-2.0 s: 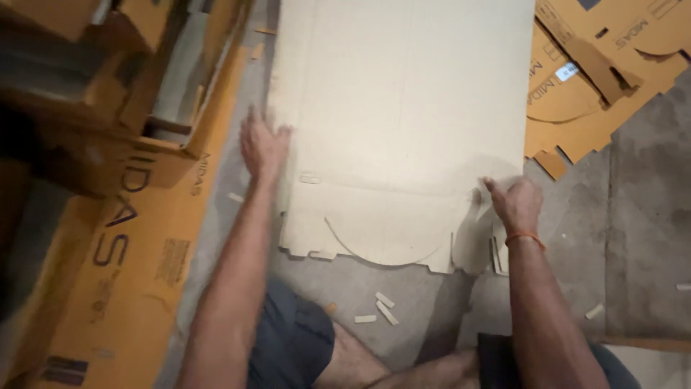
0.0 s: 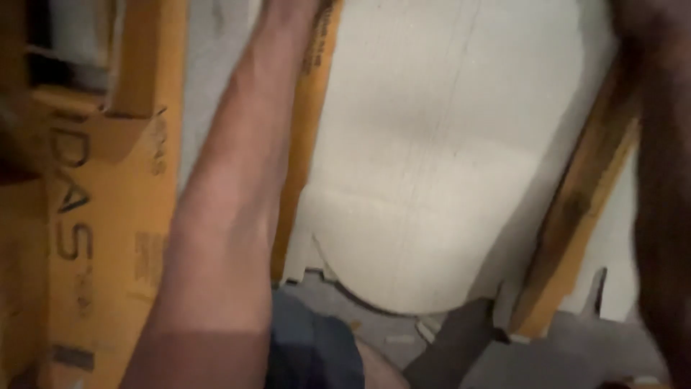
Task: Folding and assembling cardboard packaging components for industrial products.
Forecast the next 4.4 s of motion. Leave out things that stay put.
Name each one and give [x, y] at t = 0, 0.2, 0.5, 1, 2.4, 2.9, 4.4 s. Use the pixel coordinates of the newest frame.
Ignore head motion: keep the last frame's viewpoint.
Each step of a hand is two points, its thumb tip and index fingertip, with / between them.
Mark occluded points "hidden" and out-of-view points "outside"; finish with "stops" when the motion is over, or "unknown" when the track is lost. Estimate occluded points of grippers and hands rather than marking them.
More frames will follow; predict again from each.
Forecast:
die-cut cardboard box blank, cream inside and orange outside: hidden [493, 72] outside outside outside outside hidden

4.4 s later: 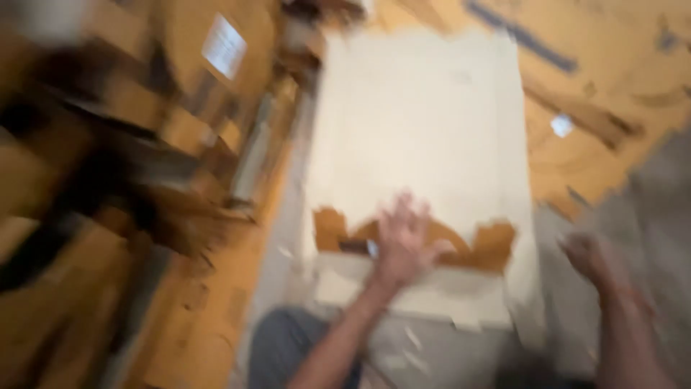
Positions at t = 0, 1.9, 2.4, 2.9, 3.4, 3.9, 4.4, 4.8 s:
die-cut cardboard box blank, cream inside and orange outside: [416, 151] [472, 125] [457, 141] [422, 175] [434, 181] [433, 186] [439, 190] [412, 190]
right hand: [561, 243]/[572, 239] [549, 252]/[569, 224] [551, 248]/[546, 239] [540, 259]/[526, 258] [549, 276]/[539, 260] [538, 266]/[536, 258] [532, 278]/[542, 265] [516, 277]/[511, 257]

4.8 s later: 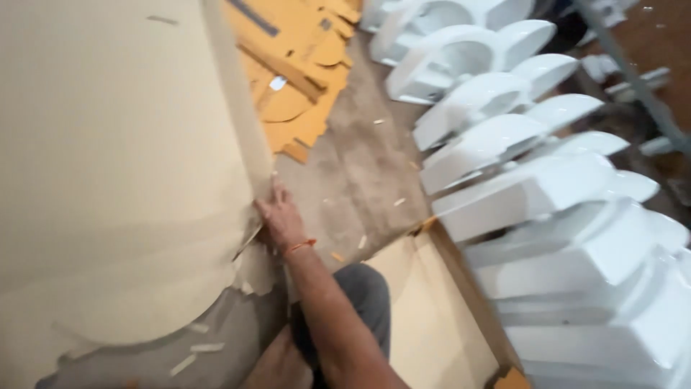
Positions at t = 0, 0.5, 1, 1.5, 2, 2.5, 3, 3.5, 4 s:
die-cut cardboard box blank, cream inside and orange outside: [119, 157] [140, 162] [111, 164] [204, 138] [184, 170] [180, 177] [179, 183] [180, 185] [185, 189]
left hand: [166, 156]/[130, 137] [192, 132]/[148, 110] [248, 107]/[201, 81] [10, 215]/outside [11, 222]/outside outside/[6, 222] [3, 258]/outside [51, 240]/[51, 239] [199, 290]/[191, 245]
right hand: [271, 213]/[261, 198] [263, 228]/[273, 208] [255, 226]/[261, 211] [306, 200]/[311, 183] [290, 207]/[297, 192] [288, 207]/[297, 193] [284, 208]/[294, 194] [279, 199]/[284, 195] [282, 203]/[282, 199]

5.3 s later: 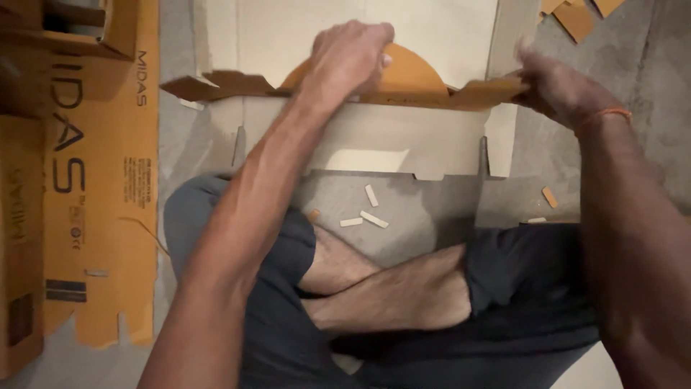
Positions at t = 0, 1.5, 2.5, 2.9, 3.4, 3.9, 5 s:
die-cut cardboard box blank, cream inside and orange outside: [362, 49] [366, 63] [365, 63] [365, 70] [368, 70] [367, 59] [387, 36]
left hand: [386, 54]/[381, 50] [459, 115]/[450, 91] [464, 91]/[464, 91] [462, 81]/[463, 82] [463, 88]/[463, 89] [468, 86]/[468, 83] [254, 79]/[245, 65]
right hand: [514, 63]/[500, 87] [477, 79]/[494, 81] [472, 114]/[474, 111] [467, 108]/[474, 106] [462, 117]/[463, 113] [475, 118]/[477, 113] [332, 152]/[324, 139]

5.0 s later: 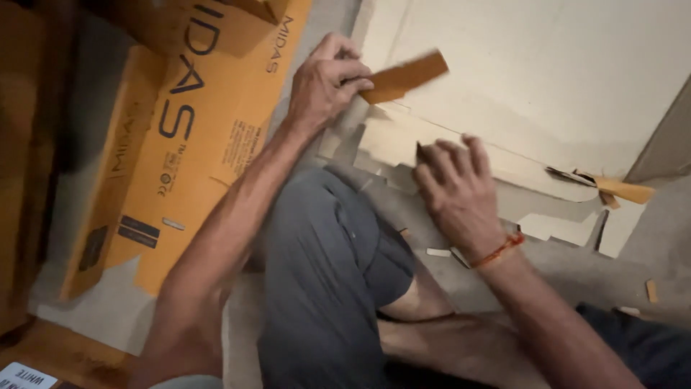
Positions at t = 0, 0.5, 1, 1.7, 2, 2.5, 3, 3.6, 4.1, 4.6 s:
die-cut cardboard box blank, cream inside and orange outside: [518, 81] [516, 87] [506, 87] [501, 75] [505, 75] [509, 82] [506, 97] [510, 87] [503, 95] [505, 104]
left hand: [368, 84]/[365, 70] [367, 113]/[385, 109] [382, 114]/[374, 111] [388, 112]/[374, 114] [379, 93]/[373, 100] [378, 94]/[381, 95] [382, 99]/[381, 94] [396, 118]/[402, 112] [390, 117]/[396, 112] [396, 134]/[403, 125]
right hand: [425, 171]/[422, 158] [427, 152]/[425, 148] [442, 127]/[443, 116] [450, 116]/[459, 122] [447, 127]/[436, 129] [429, 128]/[440, 137] [407, 137]/[406, 120] [510, 116]/[516, 90] [581, 173]/[587, 169] [578, 173]/[591, 169]

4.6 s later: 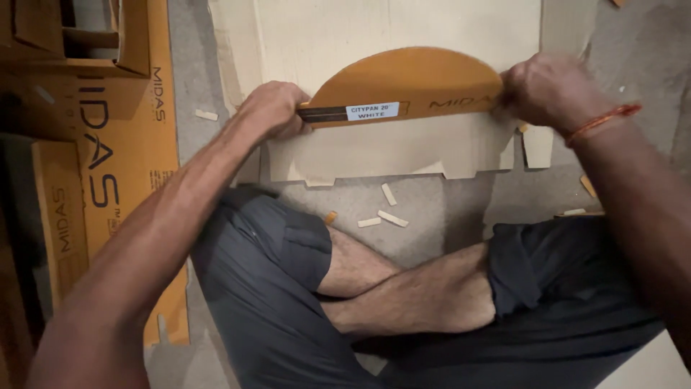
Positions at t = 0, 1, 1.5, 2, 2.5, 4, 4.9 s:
die-cut cardboard box blank, cream inside and orange outside: [399, 59] [390, 70] [389, 73] [390, 68] [395, 61] [389, 70] [390, 75]
left hand: [302, 127]/[307, 115] [298, 130]/[297, 124] [305, 136]/[295, 133] [297, 131]/[298, 126] [296, 129]/[293, 118] [301, 125]/[279, 102] [302, 123]/[282, 105]
right hand: [500, 104]/[513, 95] [509, 104]/[507, 90] [509, 107]/[508, 91] [494, 114]/[495, 98] [501, 121]/[496, 108] [483, 123]/[491, 118] [481, 131]/[478, 116]

